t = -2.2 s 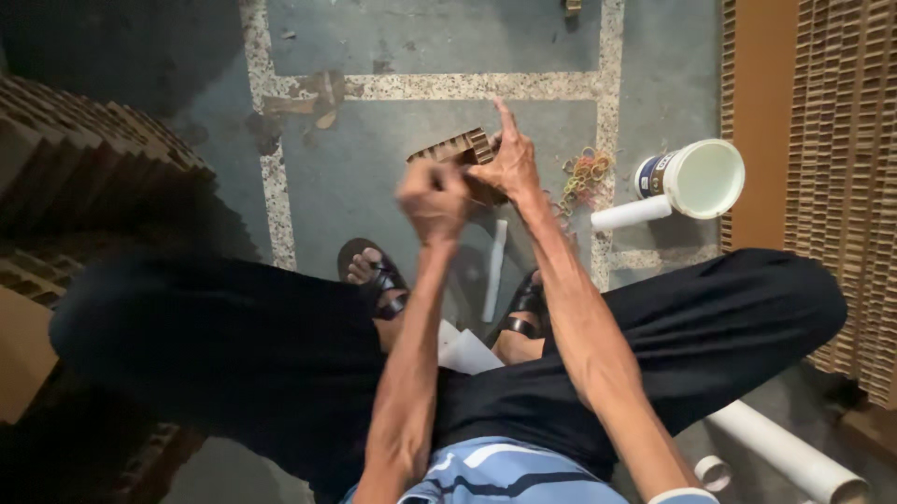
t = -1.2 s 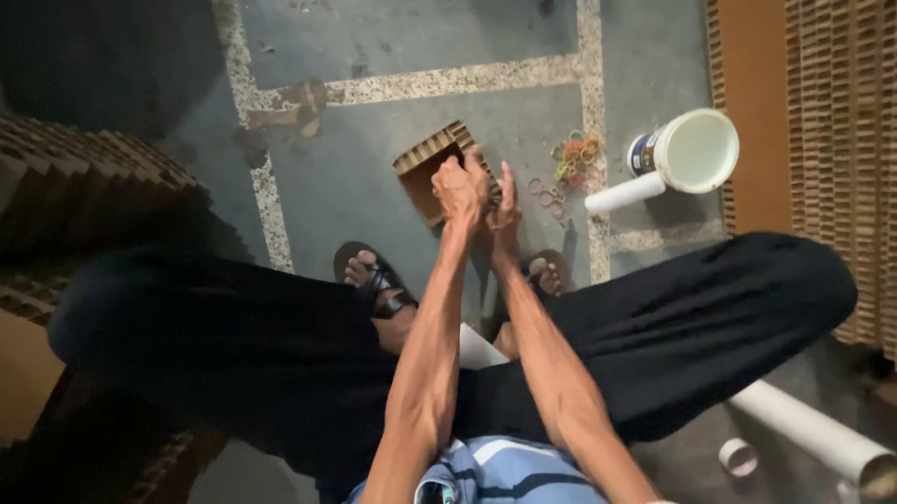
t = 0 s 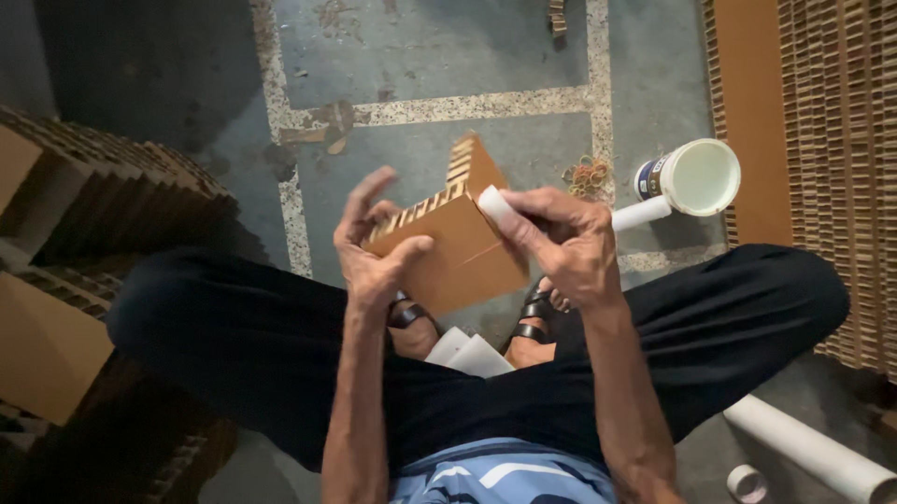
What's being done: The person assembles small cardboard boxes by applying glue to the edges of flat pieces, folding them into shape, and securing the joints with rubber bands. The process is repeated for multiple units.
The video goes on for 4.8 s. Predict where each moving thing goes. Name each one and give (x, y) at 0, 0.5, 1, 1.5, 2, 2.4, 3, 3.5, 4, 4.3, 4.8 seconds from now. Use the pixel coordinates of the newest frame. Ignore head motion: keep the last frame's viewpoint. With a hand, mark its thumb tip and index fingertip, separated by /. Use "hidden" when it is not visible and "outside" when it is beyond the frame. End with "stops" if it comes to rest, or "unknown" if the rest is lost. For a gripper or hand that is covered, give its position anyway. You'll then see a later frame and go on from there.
brown honeycomb cardboard corner piece with rubber band: (455, 235) (477, 253) (474, 234) (482, 238) (480, 226) (480, 236) (487, 234) (492, 237) (507, 251) (519, 265) (520, 257)
white foam strip: (505, 217) (464, 214) (491, 264) (488, 247) (530, 314) (557, 348) (578, 329) (606, 355) (673, 336) (716, 338) (680, 333)
left hand: (431, 242)/(398, 188) (455, 233)/(424, 235) (450, 222)/(418, 220) (461, 225)/(424, 224) (437, 213)/(409, 212) (444, 220)/(408, 215) (451, 227)/(413, 219) (463, 227)/(421, 221) (494, 243)/(445, 230) (509, 251)/(459, 238) (503, 249)/(456, 236)
right hand: (508, 220)/(504, 198) (498, 213)/(499, 198) (518, 235)/(513, 219) (508, 211)/(509, 205) (543, 263)/(542, 250) (544, 292)/(546, 285) (552, 284)/(554, 276) (577, 304)/(573, 296) (573, 249)/(574, 234) (568, 227)/(570, 210) (586, 276)/(587, 264)

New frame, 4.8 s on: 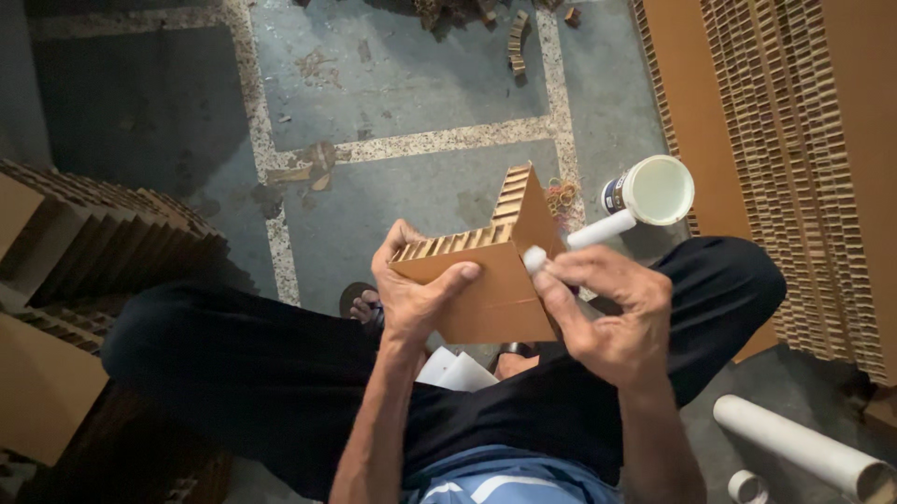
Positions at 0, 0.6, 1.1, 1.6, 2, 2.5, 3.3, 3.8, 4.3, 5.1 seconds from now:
brown honeycomb cardboard corner piece with rubber band: (491, 266) (493, 272) (501, 273) (510, 276) (506, 277) (503, 273) (493, 238) (476, 230) (477, 234) (467, 236)
white foam strip: (552, 273) (544, 249) (548, 243) (563, 249) (568, 265) (562, 249) (561, 300) (558, 301) (562, 317) (571, 271)
left hand: (474, 259)/(432, 252) (481, 265)/(434, 252) (493, 268)/(443, 251) (497, 268)/(445, 253) (490, 266)/(442, 253) (488, 263)/(440, 249) (445, 233)/(406, 220) (436, 233)/(391, 221) (427, 242)/(387, 225) (421, 265)/(374, 241)
right hand: (547, 276)/(546, 265) (542, 250)/(539, 241) (553, 248)/(552, 233) (558, 257)/(558, 247) (556, 265)/(555, 253) (554, 255)/(553, 242) (553, 297)/(560, 283) (544, 302)/(547, 291) (545, 306)/(546, 292) (560, 250)/(558, 242)

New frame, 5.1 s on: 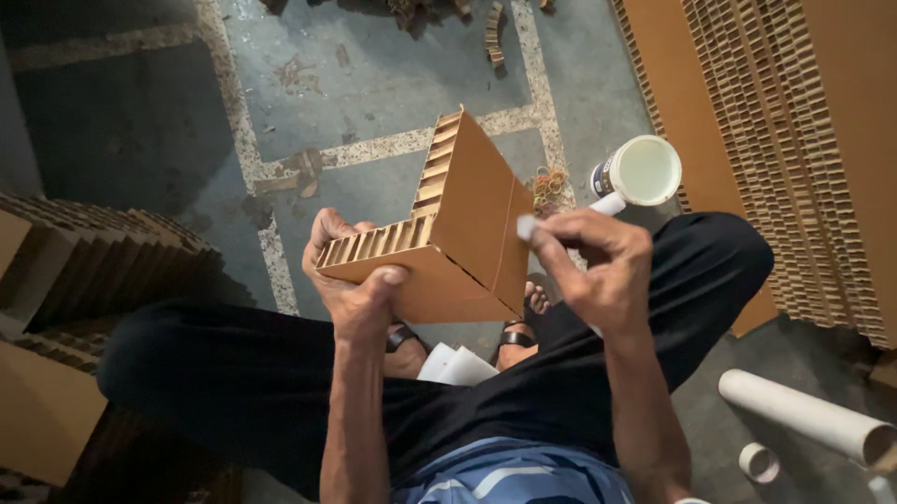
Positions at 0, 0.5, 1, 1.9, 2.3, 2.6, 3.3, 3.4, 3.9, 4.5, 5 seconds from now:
brown honeycomb cardboard corner piece with rubber band: (443, 232) (445, 240) (453, 241) (481, 251) (486, 268) (480, 255) (484, 261) (488, 269) (472, 242) stops
white foam strip: (552, 259) (556, 243) (549, 278) (555, 293) (532, 259) (556, 295) (550, 291) (533, 262) (595, 283) (538, 307) (559, 321)
left hand: (397, 265)/(352, 245) (402, 264)/(357, 249) (407, 273)/(360, 250) (449, 272)/(398, 252) (464, 283)/(413, 260) (450, 273)/(400, 254) (455, 273)/(410, 257) (459, 279)/(415, 262) (412, 250)/(389, 238) (411, 256)/(386, 237) (418, 251)/(386, 236)
right hand: (540, 239)/(537, 231) (538, 197)/(537, 185) (543, 277)/(541, 268) (544, 284)/(552, 267) (527, 258)/(535, 245) (537, 291)/(542, 277) (533, 284)/(538, 270) (524, 261)/(528, 246) (585, 273)/(582, 268) (526, 305)/(531, 289) (543, 313)/(544, 298)

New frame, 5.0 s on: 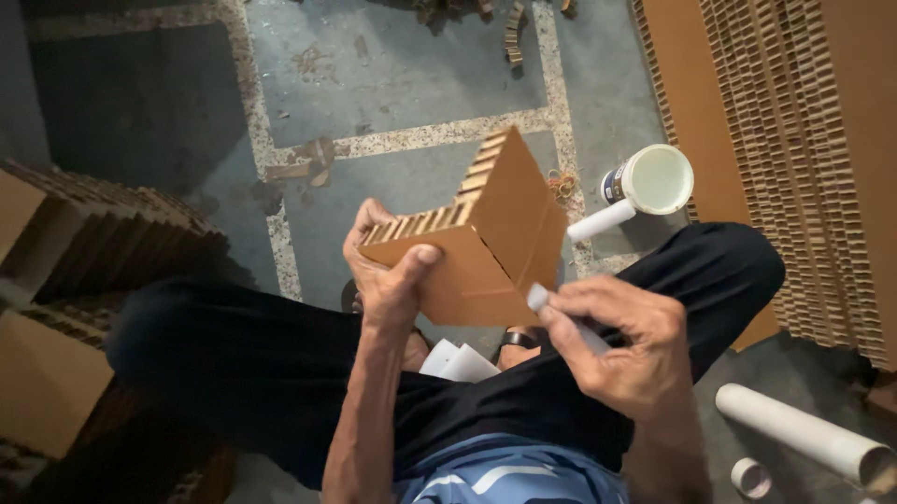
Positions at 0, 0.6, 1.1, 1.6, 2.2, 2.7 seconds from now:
brown honeycomb cardboard corner piece with rubber band: (476, 238) (463, 235) (461, 257) stops
white foam strip: (568, 321) (627, 356) (546, 378) (549, 351) (550, 350) (557, 353)
left hand: (429, 246)/(395, 230) (373, 244)/(389, 237) (407, 250)/(397, 250) (427, 256)/(403, 255) (439, 254)/(406, 252) (433, 252)/(403, 247)
right hand: (552, 312)/(553, 298) (584, 333)/(598, 278) (494, 373)/(525, 248) (498, 339)/(509, 207) (516, 334)/(508, 198) (523, 343)/(520, 205)

